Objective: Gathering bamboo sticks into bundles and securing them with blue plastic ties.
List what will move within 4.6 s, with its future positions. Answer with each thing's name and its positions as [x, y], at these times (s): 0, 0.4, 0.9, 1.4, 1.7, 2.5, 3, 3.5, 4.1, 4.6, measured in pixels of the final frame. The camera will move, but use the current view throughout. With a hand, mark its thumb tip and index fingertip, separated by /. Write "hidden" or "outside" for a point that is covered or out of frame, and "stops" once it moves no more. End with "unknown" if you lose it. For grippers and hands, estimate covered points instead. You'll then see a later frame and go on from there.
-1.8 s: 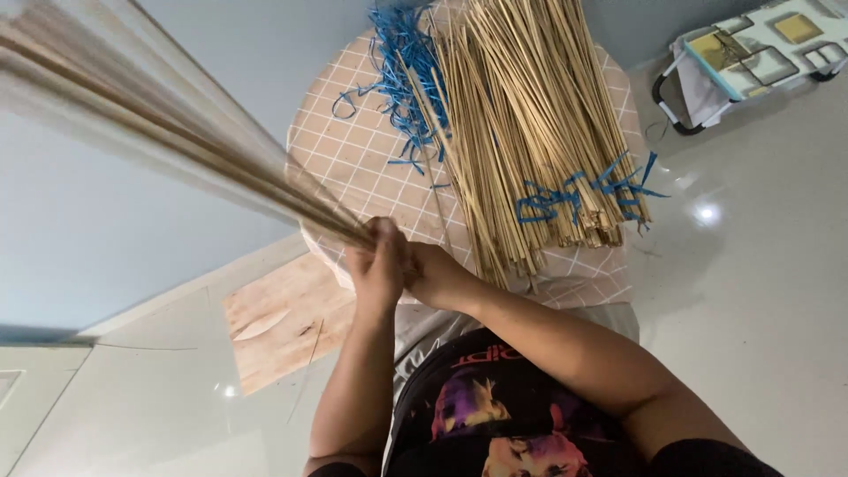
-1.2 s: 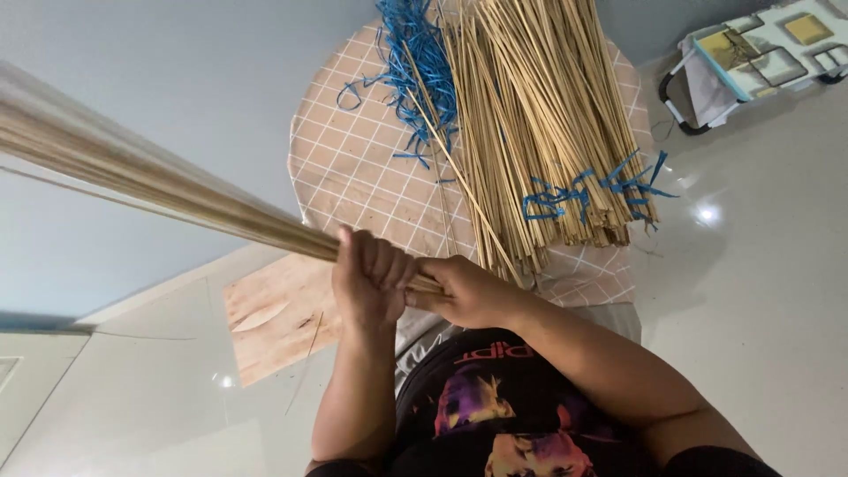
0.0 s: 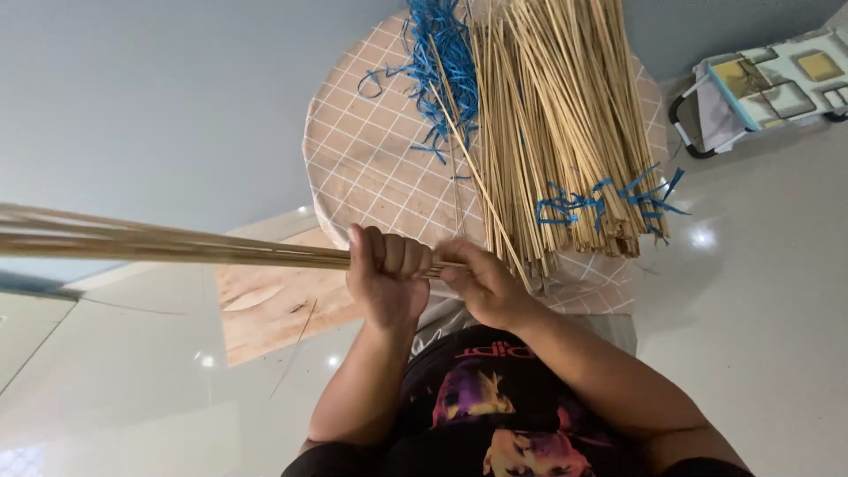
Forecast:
bundle of bamboo sticks: [199, 246] [206, 220] [224, 150] [281, 312] [288, 289] [331, 225] [408, 248] [396, 239] [425, 279] [404, 275]
blue plastic tie: [374, 81] [374, 81] [374, 81] [374, 81] [370, 71] [373, 160] [508, 204] [496, 199] [545, 269] [502, 241]
left hand: [348, 233]/[374, 269] [369, 242]/[388, 280] [336, 300]/[304, 239] [398, 249]/[384, 259] [359, 191]/[359, 212] [394, 174]/[402, 185] [484, 221]/[485, 141] [461, 195]/[477, 154] [531, 284]/[549, 247] [476, 234]/[489, 231]
right hand: [441, 270]/[431, 267] [444, 268]/[438, 318] [434, 285]/[435, 315] [404, 248]/[417, 231] [371, 47]/[386, 58] [379, 102]/[365, 98] [525, 183]/[499, 167] [549, 229]/[532, 230] [541, 189]/[522, 213] [522, 273]/[501, 270]

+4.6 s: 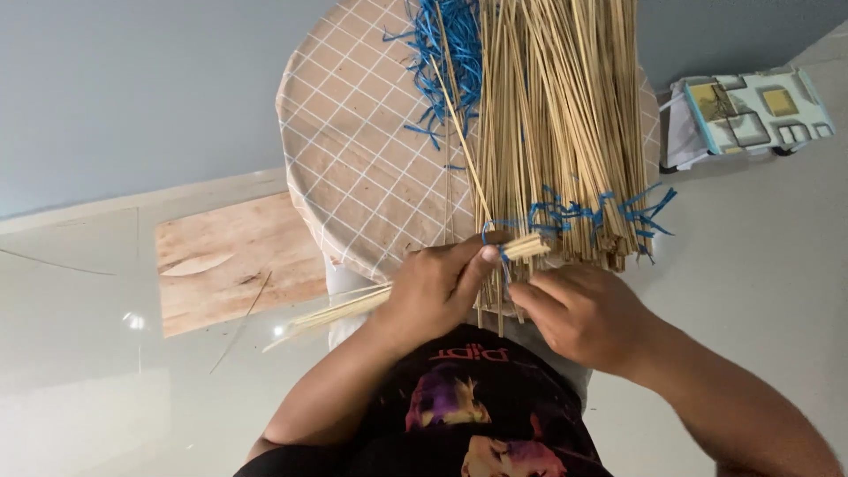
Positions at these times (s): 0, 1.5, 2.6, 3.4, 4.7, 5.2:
bundle of bamboo sticks: [404, 291] [403, 281] [463, 171] [434, 188] [444, 178] [447, 180]
blue plastic tie: [501, 254] [492, 260] [487, 248] [479, 269] [479, 293] [466, 276]
left hand: [493, 256]/[503, 251] [512, 262]/[504, 280] [511, 254]/[523, 249] [467, 263]/[471, 255] [471, 286]/[447, 269] [475, 285]/[476, 269]
right hand: [527, 297]/[506, 291] [515, 276]/[501, 289] [507, 268]/[501, 268] [489, 269]/[493, 230] [478, 290]/[469, 285] [478, 277]/[475, 268]

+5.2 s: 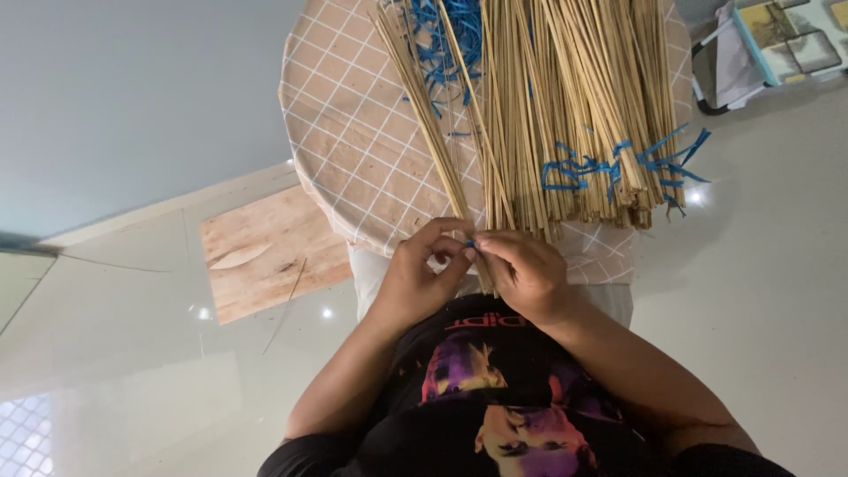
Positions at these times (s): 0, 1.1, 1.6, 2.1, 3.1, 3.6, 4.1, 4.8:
bundle of bamboo sticks: [435, 146] [431, 157] [436, 217] [400, 257] [338, 185] outside [654, 52] [678, 73]
blue plastic tie: [470, 245] [467, 242] [459, 307] [404, 397] [465, 253] [782, 192] [667, 167] [682, 177]
left hand: [475, 253]/[475, 237] [417, 250]/[420, 246] [457, 235]/[497, 244] [414, 298]/[413, 324] [403, 194]/[418, 243] [530, 222]/[497, 157] [529, 229]/[503, 175] [532, 225]/[509, 172]
right hand: [480, 245]/[473, 236] [541, 235]/[527, 239] [488, 335]/[482, 329] [500, 349]/[490, 348] [531, 280]/[522, 242] [776, 198]/[750, 212] [656, 190]/[662, 173] [721, 182]/[676, 196]

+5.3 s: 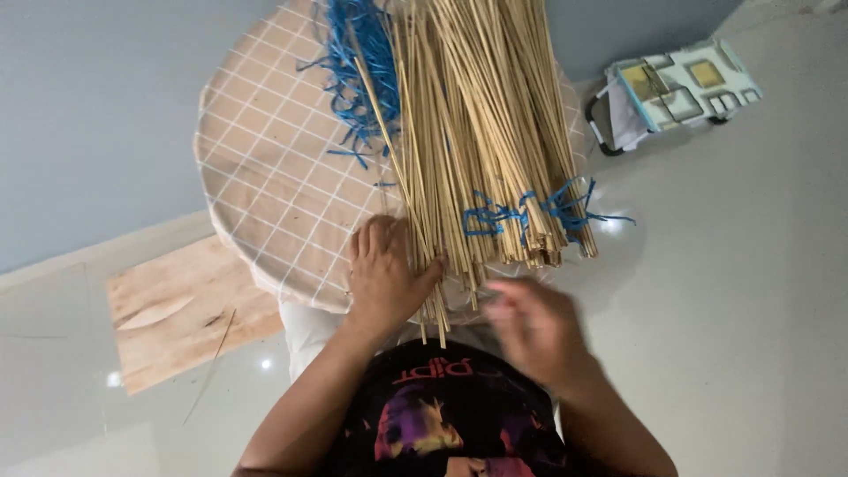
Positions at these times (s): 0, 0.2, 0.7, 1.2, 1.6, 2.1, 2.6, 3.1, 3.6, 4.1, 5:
small bunch of bamboo sticks: hidden hidden [412, 171] [385, 176] [392, 207] [345, 196] [316, 148] [412, 138] [504, 142] [587, 147] [502, 131]
left hand: [445, 263]/[404, 223] [423, 255]/[404, 227] [430, 265]/[391, 231] [384, 241]/[375, 222] [410, 232]/[394, 259] [353, 220]/[365, 223] [330, 235]/[346, 228] [385, 277]/[399, 284] [408, 298]/[417, 306] [382, 279]/[411, 267] [289, 254]/[294, 234]
right hand: [492, 303]/[484, 285] [431, 303]/[440, 272] [416, 308]/[424, 292] [432, 310]/[438, 293] [455, 307]/[443, 285] [465, 312]/[432, 279] [483, 307]/[445, 278] [451, 256]/[411, 239] [440, 260]/[434, 264] [477, 245]/[459, 243] [443, 145]/[417, 183]

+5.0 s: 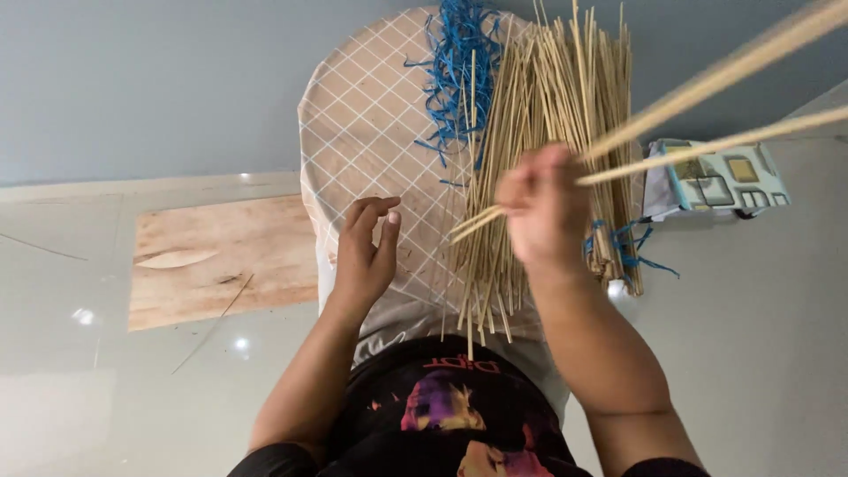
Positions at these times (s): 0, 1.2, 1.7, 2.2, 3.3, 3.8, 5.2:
small bunch of bamboo sticks: [623, 152] [690, 201] [694, 204] [602, 167] [632, 169] [389, 123] [549, 156]
thin bamboo sliver: [447, 249] hidden [405, 196] [463, 229] [406, 217] [411, 205] hidden
left hand: [393, 216]/[400, 201] [422, 241]/[421, 241] [400, 230]/[393, 214] [466, 234]/[470, 231] [433, 223]/[456, 202] [448, 200]/[465, 223] [486, 237]/[476, 255]
right hand: [577, 150]/[540, 178] [578, 239]/[559, 257] [566, 245]/[550, 263] [472, 278]/[478, 261] [505, 267]/[476, 262] [445, 279]/[447, 258] [489, 184]/[489, 187]

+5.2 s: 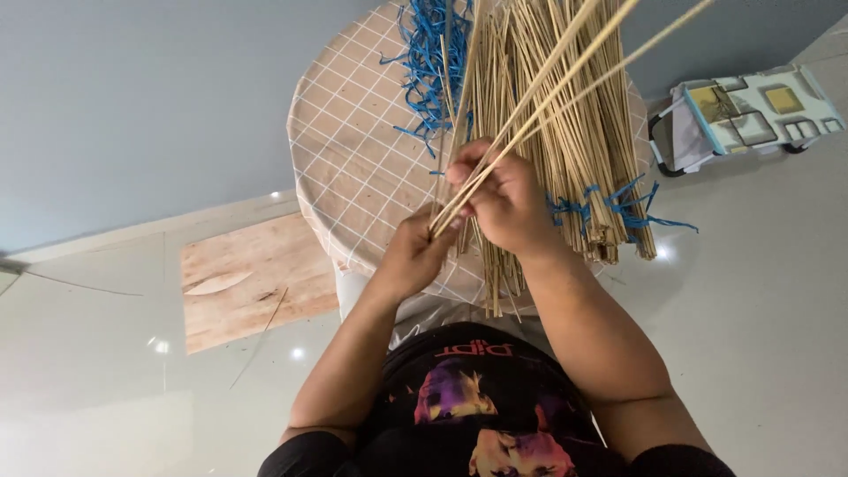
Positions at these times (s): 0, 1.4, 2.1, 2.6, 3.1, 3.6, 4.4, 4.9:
small bunch of bamboo sticks: [510, 133] [337, 125] [352, 118] [396, 106] [377, 103] [348, 98] [360, 116] [376, 109]
pair of bamboo sticks: hidden hidden [479, 147] [467, 162] [449, 138] [491, 114] [508, 29] hidden
left hand: [465, 223]/[459, 243] [433, 197]/[444, 205] [407, 186]/[404, 223] [444, 193]/[443, 211] [453, 199]/[462, 205] [400, 184]/[421, 193] [400, 186]/[419, 199] [409, 193]/[427, 202]
right hand: [451, 172]/[452, 174] [438, 182]/[432, 179] [472, 202]/[480, 223] [457, 229]/[459, 247] [444, 240]/[443, 242] [495, 202]/[491, 197] [572, 47]/[582, 76] unknown

